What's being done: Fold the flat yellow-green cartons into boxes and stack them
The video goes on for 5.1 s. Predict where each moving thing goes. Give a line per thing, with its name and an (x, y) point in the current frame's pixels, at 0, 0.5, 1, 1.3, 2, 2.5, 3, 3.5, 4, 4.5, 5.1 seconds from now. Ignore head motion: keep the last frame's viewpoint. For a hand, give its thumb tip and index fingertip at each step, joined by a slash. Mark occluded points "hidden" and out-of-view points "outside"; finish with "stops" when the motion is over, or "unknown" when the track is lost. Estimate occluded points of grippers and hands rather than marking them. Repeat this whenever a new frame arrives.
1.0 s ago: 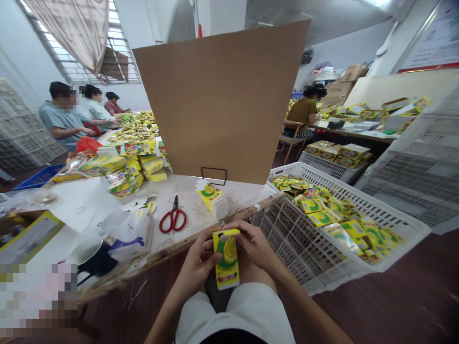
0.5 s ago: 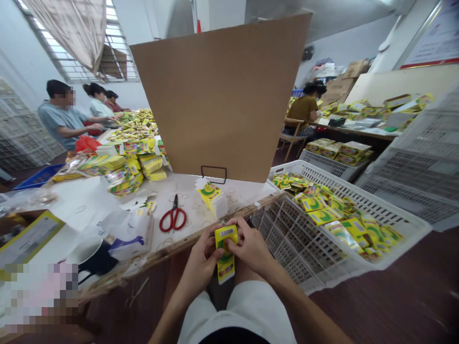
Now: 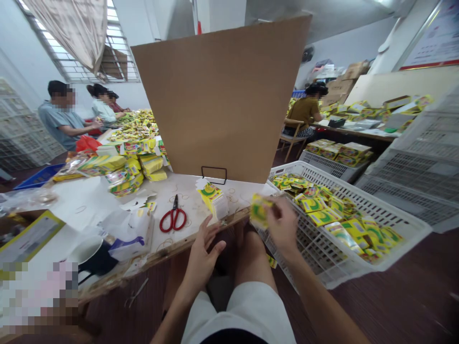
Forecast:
yellow-green carton: (209, 193) (208, 194) (207, 191) (201, 227) (208, 242) (210, 246) (216, 259) (218, 261) (217, 257) hidden hidden
left hand: (223, 243)/(213, 219) (216, 244)/(211, 228) (210, 241)/(206, 228) (195, 229)/(197, 216) (204, 231)/(208, 223) (208, 239)/(194, 221) (214, 251)/(209, 239) (217, 253)/(214, 232) (218, 249)/(215, 229) (220, 241)/(210, 220) (212, 241)/(207, 229)
right hand: (264, 208)/(261, 203) (214, 195)/(219, 192) (218, 194)/(220, 192) (215, 223)/(215, 222) (213, 245)/(211, 245) (217, 244)/(218, 228) (223, 243)/(219, 232) (227, 235)/(220, 228) (223, 245)/(218, 232) (258, 210)/(254, 208) (212, 192)/(217, 192)

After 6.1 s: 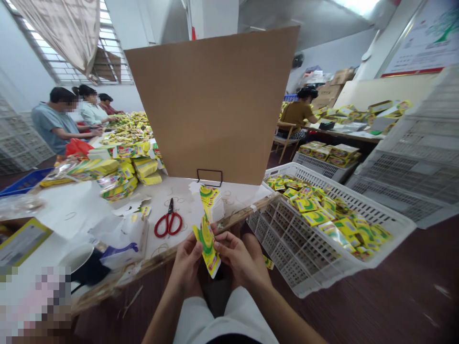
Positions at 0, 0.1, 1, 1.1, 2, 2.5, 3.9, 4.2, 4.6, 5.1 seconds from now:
yellow-green carton: (207, 245) (207, 245) (209, 244) (212, 248) (219, 261) (219, 261) (288, 186) hidden hidden hidden
yellow-green carton: (208, 196) (208, 196) (208, 196) (208, 196) (208, 196) (208, 196) (208, 196) (204, 196) (201, 210) (201, 247)
left hand: (203, 241)/(209, 229) (204, 242)/(209, 232) (206, 240)/(193, 227) (207, 242)/(193, 227) (214, 253)/(213, 234) (215, 251)/(215, 231) (211, 241)/(203, 224) (208, 246)/(205, 232) (193, 235)/(195, 225) (196, 237)/(200, 227)
right hand: (215, 245)/(216, 242) (215, 244)/(215, 242) (214, 249)/(216, 243) (217, 246)/(216, 236) (227, 237)/(217, 231) (221, 247)/(218, 234) (281, 191)/(284, 181) (210, 192)/(215, 191) (213, 206)/(213, 204) (208, 245)/(207, 244)

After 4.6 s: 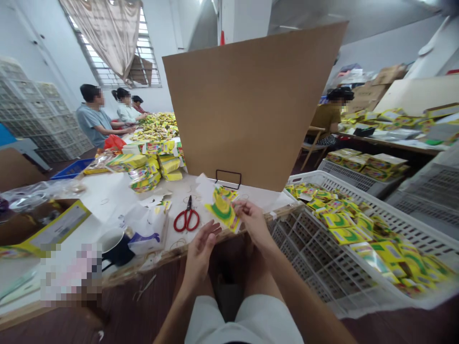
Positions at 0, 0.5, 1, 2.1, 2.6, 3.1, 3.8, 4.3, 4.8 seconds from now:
yellow-green carton: (223, 209) (224, 246) (231, 246) (228, 277) (239, 263) (264, 243) hidden hidden hidden
yellow-green carton: hidden (225, 196) (225, 196) (225, 196) (225, 196) (225, 196) (226, 195) (227, 255) (225, 258)
left hand: (213, 233)/(215, 223) (217, 236)/(220, 226) (226, 245)/(216, 222) (237, 280)/(231, 237) (236, 260)/(237, 236) (243, 247)/(234, 224) (227, 245)/(224, 233) (217, 249)/(224, 236) (221, 245)/(231, 241)
right hand: (234, 207)/(233, 205) (229, 245)/(226, 244) (236, 246)/(238, 223) (244, 249)/(243, 241) unknown

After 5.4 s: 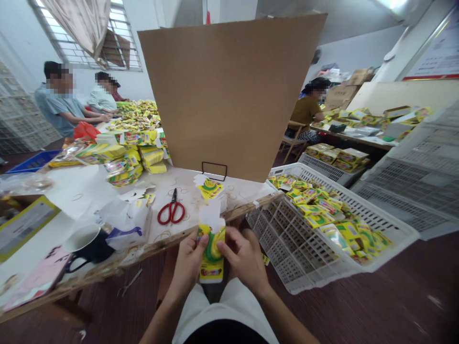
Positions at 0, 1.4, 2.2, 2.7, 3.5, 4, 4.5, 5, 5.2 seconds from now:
yellow-green carton: (212, 251) (224, 259) (224, 256) (227, 256) hidden hidden hidden hidden hidden
yellow-green carton: (209, 188) (209, 188) (209, 188) (209, 188) (210, 190) (212, 191) (210, 235) (210, 233) (213, 239)
left hand: (213, 236)/(215, 228) (224, 254)/(220, 230) (225, 251)/(222, 231) (229, 248)/(224, 230) (212, 237)/(210, 227) (206, 229)/(205, 220) (202, 227)/(208, 218) (209, 230)/(195, 213) (212, 237)/(204, 215)
right hand: (220, 240)/(219, 227) (235, 234)/(229, 226) (226, 248)/(225, 231) (233, 238)/(229, 232) (218, 190)/(221, 186) (222, 192)/(222, 192) (218, 232)/(216, 232) (217, 237)/(220, 226) (221, 237)/(222, 214)

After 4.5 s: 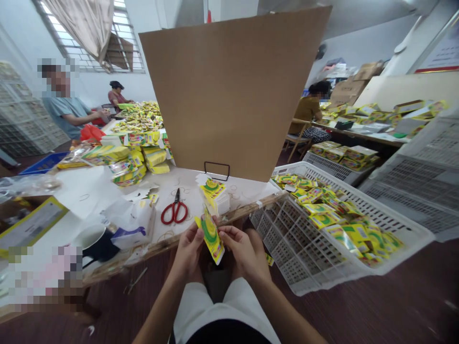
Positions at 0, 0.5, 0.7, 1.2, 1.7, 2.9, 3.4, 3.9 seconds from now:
yellow-green carton: (212, 236) (212, 234) (215, 240) (222, 250) (226, 255) hidden hidden hidden
left hand: (204, 228)/(210, 218) (211, 231)/(197, 213) (214, 238)/(206, 215) (220, 248)/(215, 230) (224, 252)/(219, 227) (223, 239)/(213, 214) (215, 242)/(211, 225) (216, 240)/(213, 226)
right hand: (220, 233)/(218, 233) (220, 237)/(222, 227) (223, 238)/(224, 215) (226, 242)/(220, 226) (234, 229)/(225, 224) (281, 198)/(283, 193) (218, 186)/(222, 186) (222, 186)/(224, 186)

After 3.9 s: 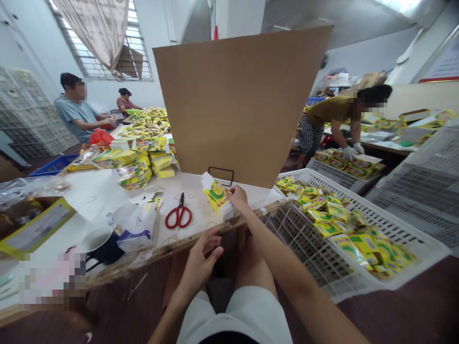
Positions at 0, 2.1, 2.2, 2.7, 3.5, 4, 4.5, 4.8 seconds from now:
yellow-green carton: (217, 195) (227, 251) (227, 251) (232, 252) (228, 255) (232, 265) (233, 263) (234, 259)
left hand: (222, 247)/(218, 232) (225, 235)/(224, 242) (225, 235)/(225, 242) (229, 235)/(229, 241) (227, 245)/(227, 249) (241, 263)/(244, 239) (238, 258)/(240, 236) (233, 244)/(238, 239)

